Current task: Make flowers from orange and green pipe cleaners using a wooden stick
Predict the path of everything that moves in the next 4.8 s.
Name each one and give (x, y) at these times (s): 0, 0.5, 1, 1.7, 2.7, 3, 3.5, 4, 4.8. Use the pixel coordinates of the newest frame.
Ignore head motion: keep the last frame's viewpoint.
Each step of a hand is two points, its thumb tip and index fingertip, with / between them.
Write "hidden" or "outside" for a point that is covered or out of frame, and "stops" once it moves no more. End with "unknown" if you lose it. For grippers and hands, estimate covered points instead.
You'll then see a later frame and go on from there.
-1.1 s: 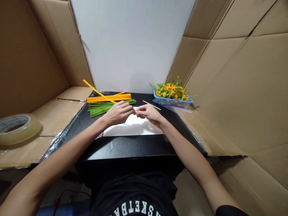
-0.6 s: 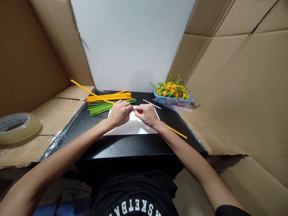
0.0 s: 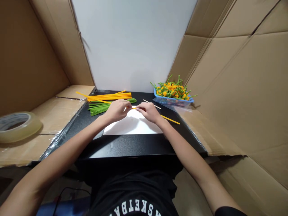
orange pipe cleaner: (104, 101) (106, 107) (106, 111) (106, 111) (102, 115) (103, 116) (103, 116) (103, 118) (103, 120)
orange pipe cleaner: (163, 116) (163, 116) (162, 112) (164, 118) (163, 120) (164, 122) (165, 124) (165, 125) (167, 126)
left hand: (130, 109)/(131, 109) (132, 110)/(132, 111) (132, 109)/(132, 111) (134, 110)/(132, 111) (132, 109)/(132, 111) (132, 111)/(131, 112) (133, 113)/(131, 115) stops
right hand: (136, 109)/(134, 110) (137, 109)/(134, 111) (138, 110)/(135, 111) (136, 110)/(134, 111) (136, 109)/(134, 113) (137, 110)/(135, 115) (137, 112)/(138, 118) (137, 113)/(139, 119) (137, 113)/(135, 118)

